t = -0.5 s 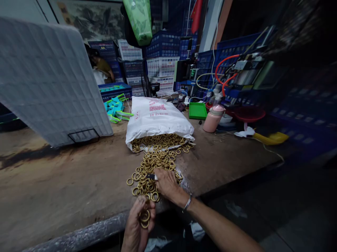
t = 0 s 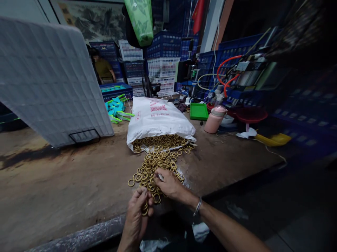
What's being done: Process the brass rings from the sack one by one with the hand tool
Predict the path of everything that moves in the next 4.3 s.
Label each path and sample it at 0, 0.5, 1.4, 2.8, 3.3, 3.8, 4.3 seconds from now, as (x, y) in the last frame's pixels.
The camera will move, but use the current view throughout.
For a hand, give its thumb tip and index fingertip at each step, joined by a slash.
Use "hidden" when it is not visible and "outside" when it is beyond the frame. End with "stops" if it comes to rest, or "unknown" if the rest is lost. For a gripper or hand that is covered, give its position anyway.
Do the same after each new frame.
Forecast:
small knife with white handle: (160, 176) (161, 179) (156, 194) (135, 170) (144, 177) (152, 184) (152, 178)
handful of brass rings: (145, 207) (147, 201) (151, 202) (125, 211) (131, 195) (135, 200) (144, 193)
left hand: (147, 191)/(147, 191) (153, 194)/(154, 193) (152, 194)/(151, 197) (126, 195)/(128, 198) (135, 190)/(135, 184) (143, 193)/(143, 191) (144, 187)/(146, 192)
right hand: (157, 179)/(155, 181) (155, 186)/(155, 189) (162, 197)/(156, 196) (142, 172)/(140, 168) (141, 186)/(140, 185) (143, 186)/(146, 190) (145, 181)/(147, 186)

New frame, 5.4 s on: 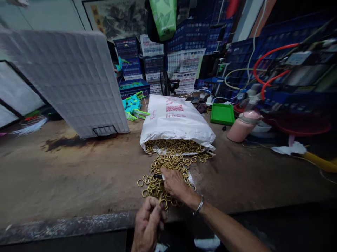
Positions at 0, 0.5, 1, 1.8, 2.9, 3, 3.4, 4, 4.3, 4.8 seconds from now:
small knife with white handle: (162, 177) (142, 175) (142, 173) (159, 182) (166, 172) (166, 173) (169, 177) (174, 180) (169, 197) (165, 207)
handful of brass rings: (161, 206) (135, 222) (131, 212) hidden (155, 180) (156, 181) (159, 182) (165, 197) (164, 209) (155, 225)
left hand: (158, 200)/(159, 208) (136, 207)/(139, 202) (132, 196)/(136, 201) unknown
right hand: (167, 181)/(162, 178) (147, 176)/(147, 175) (149, 177)/(148, 176) (162, 185)/(156, 182) (167, 175)/(160, 171) (167, 175)/(161, 172) (164, 176)/(164, 181) (168, 181)/(166, 189) (172, 201)/(166, 199) (169, 212)/(163, 207)

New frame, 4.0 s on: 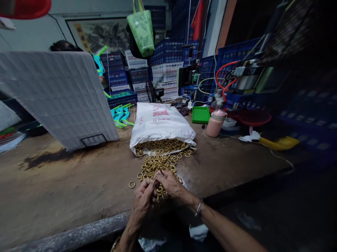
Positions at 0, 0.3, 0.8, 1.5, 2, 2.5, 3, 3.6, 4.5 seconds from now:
small knife with white handle: (162, 174) (160, 190) (156, 200) (144, 185) (136, 189) (142, 186) (158, 181) (166, 181) (166, 181)
handful of brass rings: (154, 188) (154, 198) (147, 212) (126, 247) (125, 235) (139, 196) (148, 191) (155, 194) (165, 213)
left hand: (155, 181)/(154, 188) (155, 189)/(154, 194) (148, 206)/(149, 209) (128, 224)/(133, 225) (127, 216)/(130, 217) (138, 188)/(140, 188) (150, 188)/(151, 188) (155, 186)/(155, 193) (165, 210)/(165, 222)
right hand: (157, 175)/(156, 182) (162, 193)/(157, 192) (160, 203)/(155, 200) (147, 189)/(143, 186) (140, 193)/(138, 187) (145, 189)/(139, 185) (150, 181)/(153, 188) (160, 181)/(160, 186) (171, 187)/(166, 184)

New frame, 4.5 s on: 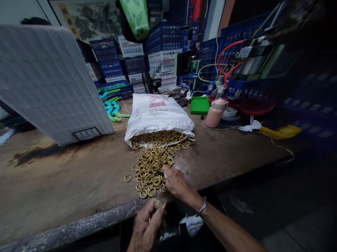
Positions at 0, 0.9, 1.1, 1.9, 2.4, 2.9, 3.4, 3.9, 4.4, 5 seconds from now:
small knife with white handle: (163, 174) (152, 194) (154, 190) (162, 193) (159, 200) (156, 202) (157, 203) (150, 201) (153, 197) (160, 195)
handful of brass rings: hidden hidden hidden (154, 199) (152, 201) (151, 204) (156, 214) (140, 213) (141, 218) (149, 201)
right hand: (168, 180)/(162, 177) (158, 197)/(153, 188) (160, 194)/(154, 187) (155, 192)/(158, 199) (161, 203)/(154, 199) (163, 207)/(154, 201) (163, 208)/(158, 203) (158, 204)/(152, 190) (158, 200)/(155, 189) (152, 194)/(155, 200)

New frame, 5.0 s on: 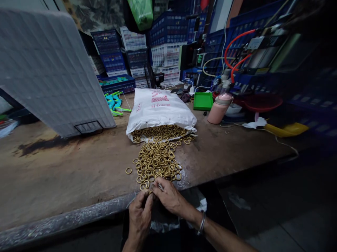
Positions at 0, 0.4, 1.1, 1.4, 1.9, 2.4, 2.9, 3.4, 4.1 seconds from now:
small knife with white handle: (161, 187) (161, 186) (155, 194) (154, 196) (146, 187) (146, 183) (155, 177) (153, 185) (149, 192)
handful of brass rings: (149, 193) (149, 192) (148, 194) (146, 197) (142, 212) (131, 217) (144, 190) (145, 190) (141, 196)
left hand: (154, 195)/(155, 195) (154, 195)/(154, 197) (149, 195)/(150, 198) (150, 197)/(150, 202) (141, 208)/(146, 216) (130, 202)/(134, 203) (145, 193)/(146, 188) (146, 190)/(147, 196) (142, 190)/(142, 197)
right hand: (152, 186)/(156, 192) (153, 185)/(156, 192) (160, 198)/(152, 195) (160, 200)/(152, 195) (153, 191)/(148, 184) (152, 186)/(148, 183) (149, 184)/(148, 184) (146, 185)/(150, 191) (157, 198)/(148, 193)

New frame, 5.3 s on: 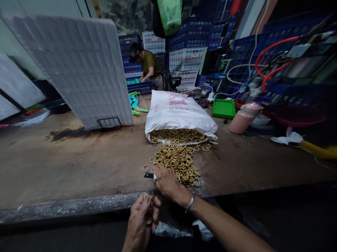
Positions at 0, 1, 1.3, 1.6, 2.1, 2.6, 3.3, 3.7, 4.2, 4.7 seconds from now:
small knife with white handle: (151, 176) (138, 170) (152, 168) (159, 167) (164, 173) (165, 173) (162, 185) (160, 183) (149, 161) (146, 160)
handful of brass rings: (149, 213) (146, 187) (145, 180) (153, 180) (156, 181) (157, 184) (156, 188) (155, 188) (144, 198) (144, 193)
left hand: (151, 193)/(155, 202) (135, 185)/(135, 193) (143, 181)/(143, 175) (151, 182)/(152, 177) (159, 183)/(161, 185) (158, 181)/(158, 189) (157, 181)/(156, 188) (157, 186)/(156, 196) (146, 182)/(148, 183) (147, 180)/(148, 183)
right hand: (159, 179)/(153, 173) (143, 173)/(140, 168) (149, 179)/(147, 176) (156, 179)/(153, 176) (158, 176)/(161, 182) (158, 175)/(160, 183) (168, 189)/(161, 187) (168, 184)/(162, 181) (153, 163)/(152, 161) (152, 161)/(151, 161)

